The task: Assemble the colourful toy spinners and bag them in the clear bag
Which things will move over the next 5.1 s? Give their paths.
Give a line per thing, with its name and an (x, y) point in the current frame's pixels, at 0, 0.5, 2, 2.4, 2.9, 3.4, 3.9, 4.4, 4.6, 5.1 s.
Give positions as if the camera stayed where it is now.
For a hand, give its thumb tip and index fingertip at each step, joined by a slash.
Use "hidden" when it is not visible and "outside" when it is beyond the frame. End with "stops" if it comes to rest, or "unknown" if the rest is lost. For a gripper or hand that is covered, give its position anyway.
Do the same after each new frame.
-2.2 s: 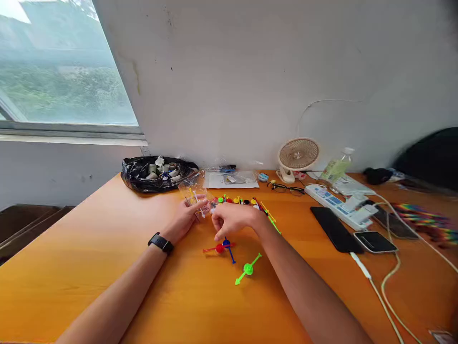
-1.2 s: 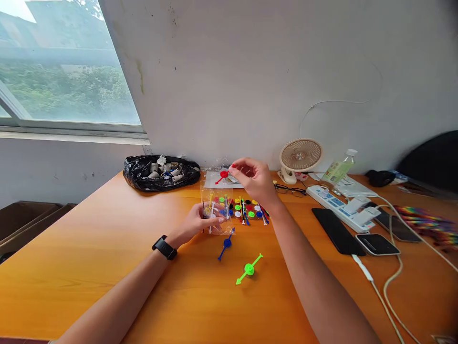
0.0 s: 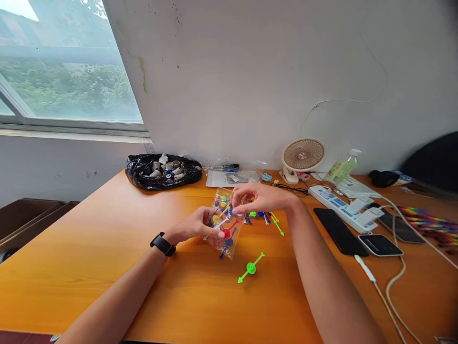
clear plastic zip bag: (223, 226) (188, 185) (217, 210) (220, 210) (195, 192) (218, 208) (217, 210) (215, 206) (221, 213) (228, 234)
red toy spinner: (226, 234) (193, 194) (219, 215) (217, 215) (218, 214) (218, 213) (216, 215) (218, 211) (220, 219) (226, 242)
blue toy spinner: (229, 243) (226, 246) (226, 212) (225, 213) (200, 204) (224, 220) (223, 218) (225, 219) (228, 228) (234, 243)
green toy spinner: (251, 269) (251, 269) (251, 269) (251, 269) (251, 268) (235, 195) (223, 191) (227, 213) (229, 221) (236, 236)
left hand: (227, 237)/(227, 228) (207, 195)/(203, 190) (229, 224)/(227, 220) (219, 206)/(221, 202) (214, 202)/(214, 194) (229, 221)/(227, 210) (230, 223)/(228, 215) (230, 221)/(228, 209) (233, 223)/(232, 212) (230, 216)/(238, 219)
right hand: (234, 215)/(236, 213) (230, 254)/(223, 250) (222, 186)/(223, 193) (237, 178)/(235, 178) (269, 267)/(270, 269) (255, 194)/(257, 195) (223, 181)/(218, 187) (240, 177)/(239, 182) (247, 197)/(245, 192) (239, 215)/(238, 211)

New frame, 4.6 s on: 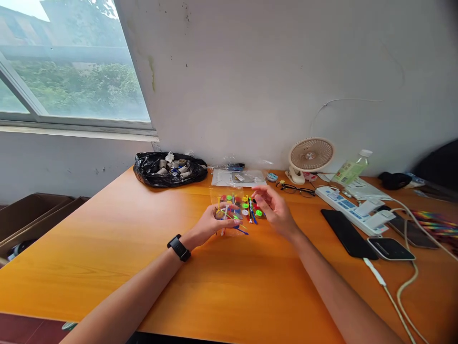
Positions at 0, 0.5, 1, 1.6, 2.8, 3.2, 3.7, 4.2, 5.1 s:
clear plastic zip bag: (228, 211) (235, 232) (238, 237) (239, 243) (238, 242) (239, 241) (238, 249) (243, 252) (237, 245)
red toy spinner: (227, 217) (234, 240) (235, 245) (236, 253) (236, 250) (238, 250) (236, 255) (242, 258) (235, 251)
blue toy spinner: (235, 226) (241, 240) (244, 246) (246, 254) (244, 251) (245, 251) (244, 259) (250, 263) (243, 254)
green toy spinner: (236, 219) (244, 235) (247, 241) (249, 249) (248, 247) (249, 245) (248, 252) (254, 255) (247, 249)
left hand: (241, 221)/(239, 211) (238, 214)/(245, 217) (236, 214)/(236, 216) (240, 221)/(240, 216) (232, 212)/(231, 211) (236, 211)/(236, 208) (238, 216)/(237, 221) (238, 219)/(236, 222) (232, 216)/(231, 214)
right hand: (255, 195)/(252, 190) (246, 213)/(245, 209) (247, 209)/(246, 213) (245, 212)/(247, 217) (249, 212)/(245, 215) (246, 214)/(247, 204) (242, 218)/(242, 220) (241, 223)/(242, 222) (248, 216)/(245, 214)

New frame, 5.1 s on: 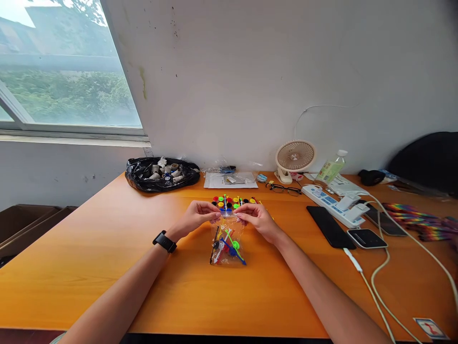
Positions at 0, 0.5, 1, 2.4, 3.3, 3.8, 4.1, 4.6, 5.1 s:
left hand: (222, 215)/(221, 214) (221, 212)/(220, 217) (220, 215)/(219, 215) (221, 214)/(218, 216) (216, 214)/(218, 214) (223, 218)/(223, 214) (226, 224)/(227, 220) (221, 214)/(221, 215) (221, 214)/(221, 213)
right hand: (237, 215)/(234, 213) (239, 214)/(235, 214) (235, 215)/(234, 213) (236, 213)/(235, 213) (240, 213)/(237, 214) (233, 217)/(232, 212) (228, 222)/(231, 227) (236, 214)/(238, 217) (239, 215)/(236, 212)

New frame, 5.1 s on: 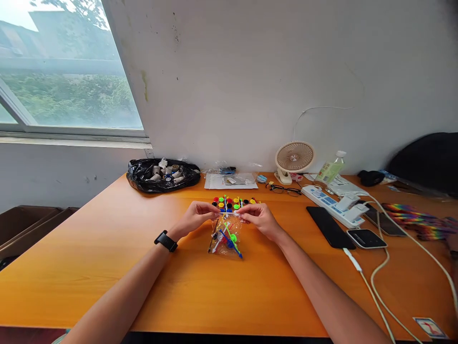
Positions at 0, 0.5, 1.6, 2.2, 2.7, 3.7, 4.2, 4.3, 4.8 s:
clear plastic zip bag: (226, 236) (225, 238) (225, 234) (224, 235) (197, 211) (174, 212) stops
red toy spinner: (224, 243) (224, 243) (223, 241) (222, 241) (197, 213) hidden hidden hidden hidden
blue toy spinner: (230, 244) (230, 246) (230, 242) (229, 243) (203, 216) hidden hidden hidden hidden
green toy spinner: (233, 238) (233, 240) (232, 236) (232, 237) (204, 210) (177, 205) stops
left hand: (221, 214)/(221, 214) (223, 218)/(222, 216) (220, 214)/(217, 216) (223, 216)/(225, 213) (195, 195)/(195, 198) (214, 217)/(219, 207) (216, 216)/(220, 213) stops
right hand: (238, 215)/(236, 213) (234, 217)/(232, 213) (235, 215)/(236, 218) (236, 216)/(232, 217) (259, 194)/(258, 197) (228, 229)/(223, 226) (225, 229)/(219, 221) stops

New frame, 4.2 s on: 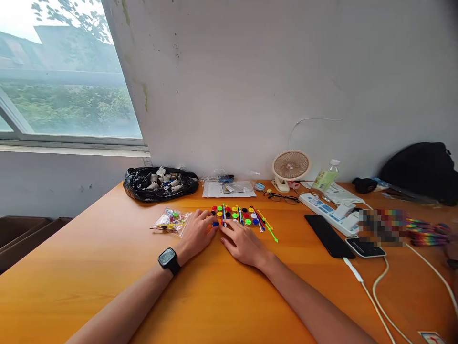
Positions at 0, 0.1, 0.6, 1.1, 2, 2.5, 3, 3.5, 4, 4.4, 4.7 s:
blue round spinner base: (215, 224) (215, 224) (216, 224) (217, 227) (216, 228) (215, 228) (214, 235) (215, 240) (220, 240) (225, 239) (225, 239)
blue spinner arrow: (222, 218) (222, 218) (222, 218) (222, 218) (222, 218) (222, 218) (224, 222) (224, 239) (224, 229) stops
left hand: (216, 226)/(219, 222) (216, 226)/(219, 222) (217, 227)/(219, 224) (216, 230)/(222, 223) (218, 231)/(226, 226) (218, 231)/(226, 228) (221, 239)/(221, 241) (221, 228)/(213, 239) (220, 223)/(221, 235) (226, 231)/(225, 231) (225, 233)/(224, 233)
right hand: (224, 239)/(219, 231) (224, 239)/(219, 232) (224, 239)/(219, 232) (224, 240)/(219, 234) (225, 240)/(220, 235) (227, 238)/(223, 236) (228, 236)/(220, 236) (227, 238)/(224, 242) (231, 226)/(228, 228) (229, 230)/(228, 233) (228, 233)/(225, 233)

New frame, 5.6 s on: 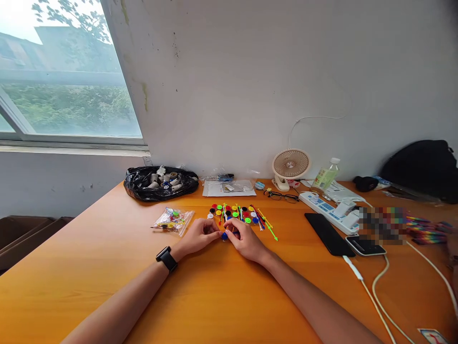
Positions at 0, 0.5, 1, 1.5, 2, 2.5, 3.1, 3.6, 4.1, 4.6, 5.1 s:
blue round spinner base: (224, 236) (224, 236) (223, 236) (233, 250) stops
blue spinner arrow: (224, 232) (223, 232) (222, 234) (231, 249) (235, 252) stops
red spinner arrow: hidden hidden hidden (219, 219) (219, 219) (219, 219) (219, 219) (219, 219) (215, 218) (212, 213) (210, 208)
left hand: (225, 232)/(219, 237) (225, 232)/(223, 232) (228, 241)/(226, 237) (240, 261)/(237, 246) (238, 248)/(238, 231) (222, 224)/(223, 223) (215, 226)/(222, 215) (219, 226)/(220, 225) (214, 224)/(219, 223) (207, 214)/(209, 215) (200, 211)/(205, 209)
right hand: (226, 230)/(224, 229) (225, 230)/(224, 227) (225, 232)/(224, 231) (233, 247)/(234, 238) (233, 250)/(238, 238) (265, 235)/(259, 245) (251, 221)/(252, 230) (245, 217)/(247, 224) (242, 221)/(243, 226) (242, 223)/(243, 228) (241, 224)/(243, 230)

